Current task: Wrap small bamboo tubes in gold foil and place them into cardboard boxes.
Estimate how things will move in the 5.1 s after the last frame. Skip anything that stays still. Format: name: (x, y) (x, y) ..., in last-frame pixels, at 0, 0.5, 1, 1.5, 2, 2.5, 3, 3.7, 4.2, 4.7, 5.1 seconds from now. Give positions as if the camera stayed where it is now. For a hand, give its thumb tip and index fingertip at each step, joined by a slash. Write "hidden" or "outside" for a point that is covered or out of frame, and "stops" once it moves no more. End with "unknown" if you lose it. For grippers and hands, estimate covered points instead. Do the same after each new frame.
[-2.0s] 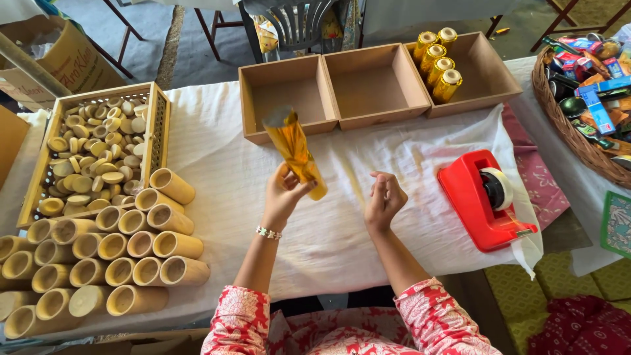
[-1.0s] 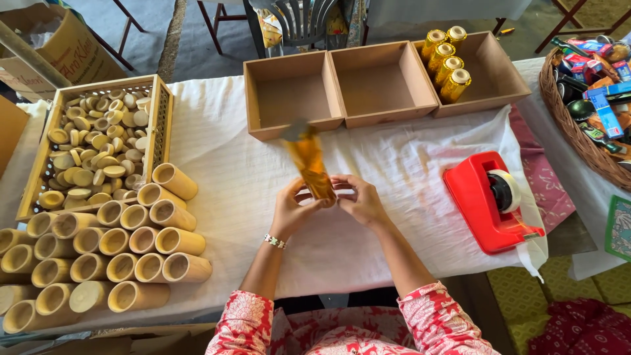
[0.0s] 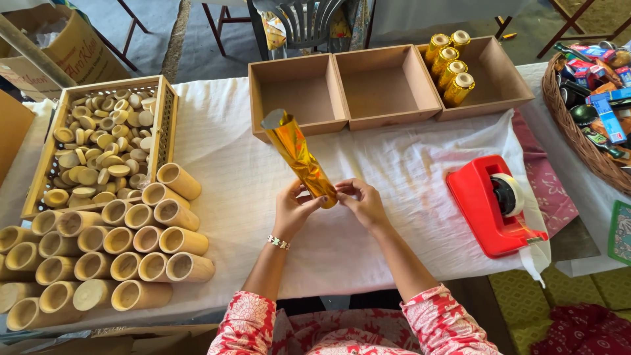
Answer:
gold foil-wrapped bamboo tube: (307, 168) (332, 177) (325, 180) (327, 186) (325, 190) (327, 195) (328, 193) (326, 195) (328, 199) stops
left hand: (324, 197)/(319, 178) (327, 211)/(323, 184) (323, 209)/(322, 181) (315, 192)/(314, 176) (323, 192)/(320, 180) (325, 189)/(324, 184) stops
right hand: (337, 194)/(336, 186) (333, 212)/(332, 186) (327, 208)/(329, 186) (340, 194)/(339, 175) (335, 187)/(335, 180) (333, 189)/(336, 183) (335, 191)/(334, 187) (331, 183)/(335, 172) (340, 184)/(334, 179) (345, 185)/(337, 183) (333, 189)/(335, 187)

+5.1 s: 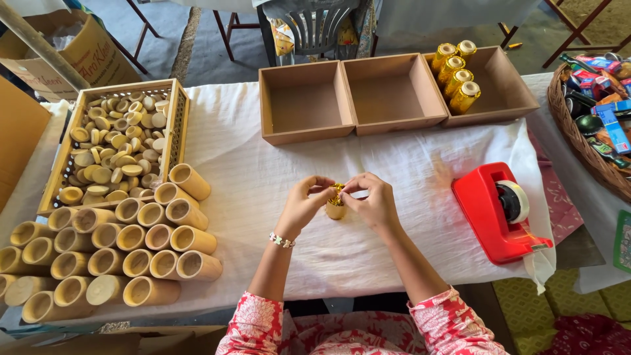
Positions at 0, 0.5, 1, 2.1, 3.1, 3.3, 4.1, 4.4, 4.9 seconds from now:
round bamboo lid: hidden hidden hidden hidden (137, 116) (223, 150) (339, 194) stops
left hand: (332, 190)/(333, 184) (335, 190)/(332, 186) (336, 197)/(333, 187) (177, 121)/(160, 118) (127, 119)/(127, 121) (218, 146)/(230, 137) (338, 189)/(340, 186) (339, 191)/(337, 185) (337, 183)/(336, 183)
right hand: (342, 193)/(344, 191) (345, 189)/(344, 187) (343, 200)/(341, 193) (329, 207)/(333, 197) (329, 200)/(333, 195) (329, 201)/(332, 195) (327, 203)/(336, 167) (346, 188)/(333, 169) (346, 188)/(335, 173)

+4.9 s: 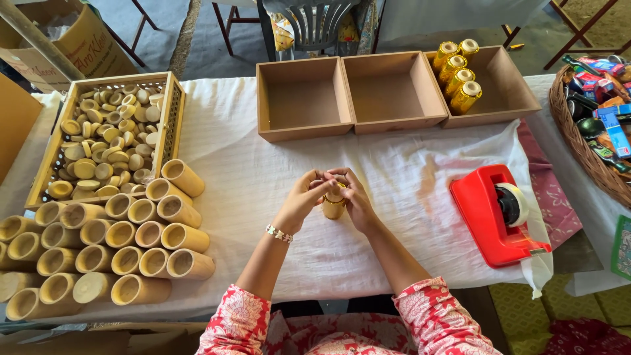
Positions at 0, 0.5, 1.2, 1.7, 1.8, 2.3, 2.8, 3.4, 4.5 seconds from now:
gold foil-wrapped bamboo tube: (334, 205) (335, 206) (335, 206) (338, 207) (337, 207) (335, 204) (337, 201) (330, 156) (279, 72)
round bamboo lid: (335, 192) (336, 196) (337, 196) (340, 197) (339, 197) (336, 195) (339, 193) (337, 143) (277, 59)
left hand: (332, 183)/(331, 183) (333, 185)/(325, 183) (332, 189)/(329, 187) (335, 193)/(340, 189) (339, 198)/(340, 189) (337, 197)/(336, 188) (289, 179)/(296, 163) (281, 177)/(286, 167) (290, 173)/(297, 160)
right hand: (341, 188)/(330, 173) (342, 187)/(332, 178) (342, 187)/(335, 182) (344, 189)/(338, 185) (344, 190)/(337, 185) (344, 186)/(337, 184) (340, 221)/(335, 194) (324, 175)/(327, 147) (281, 92)/(292, 72)

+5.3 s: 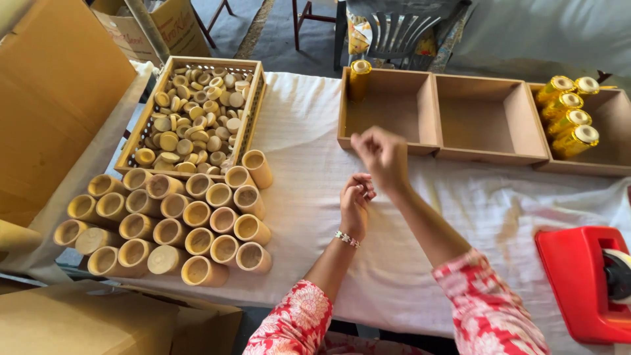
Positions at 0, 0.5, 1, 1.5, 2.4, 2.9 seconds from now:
bare bamboo tube: (258, 169) (258, 169) (287, 166) (320, 163) (407, 204) (412, 205)
left hand: (360, 187)/(368, 178) (374, 184)/(378, 182) (284, 163)/(259, 129) (331, 168)/(314, 134) (400, 221)/(403, 188) (401, 209)/(399, 194)
right hand: (355, 138)/(359, 148) (367, 238)/(374, 240) (361, 236)/(378, 241) (366, 236)/(372, 235) (405, 221)/(413, 189) (449, 308)/(464, 260)

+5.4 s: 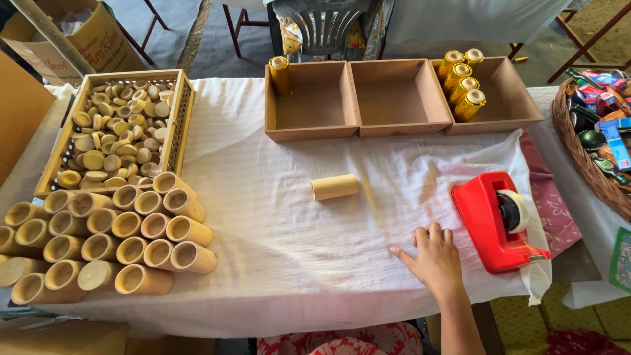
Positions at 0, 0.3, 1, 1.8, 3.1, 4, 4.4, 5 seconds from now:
bare bamboo tube: (334, 186) (334, 186) (334, 186) (373, 157) (339, 206) (347, 197) (343, 204) (332, 219)
gold and silver foil sheet: hidden (89, 260) (330, 227) (324, 230) (350, 184) (350, 185) (349, 184) (349, 192)
right hand: (390, 251)/(418, 247) (390, 250)/(419, 245) (398, 206)/(398, 203) (377, 175)/(381, 156) (349, 215)/(344, 191) (351, 210)/(358, 188) (348, 220)/(344, 197) (345, 232)/(337, 212)

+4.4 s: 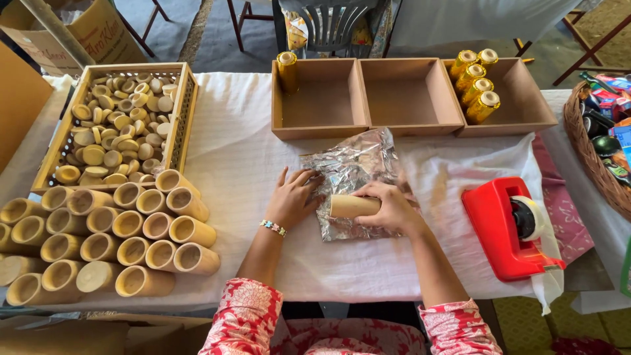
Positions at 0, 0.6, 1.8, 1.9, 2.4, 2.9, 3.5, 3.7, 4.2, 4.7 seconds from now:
bare bamboo tube: (355, 206) (346, 221) (347, 222) (347, 222) (348, 221) (347, 222) (346, 222) (347, 221) (349, 219) (343, 208)
gold and silver foil sheet: (358, 183) (357, 192) (358, 192) (358, 192) (362, 192) (357, 195) (358, 192) (358, 192) (361, 197) (357, 190)
left hand: (323, 197)/(322, 178) (324, 194)/(323, 175) (320, 188)/(320, 171) (316, 182)/(315, 172) (322, 204)/(321, 200) (321, 209)/(325, 193) (333, 244)/(331, 205) (328, 249)/(335, 215) (327, 234)/(335, 215) (324, 221)/(325, 197)
right hand: (356, 221)/(353, 196) (353, 233)/(344, 212) (354, 237)/(345, 212) (354, 238)/(345, 212) (354, 237)/(346, 210) (353, 237)/(344, 210) (351, 237)/(343, 211) (350, 234)/(344, 210) (353, 233)/(352, 209) (351, 232)/(351, 193)

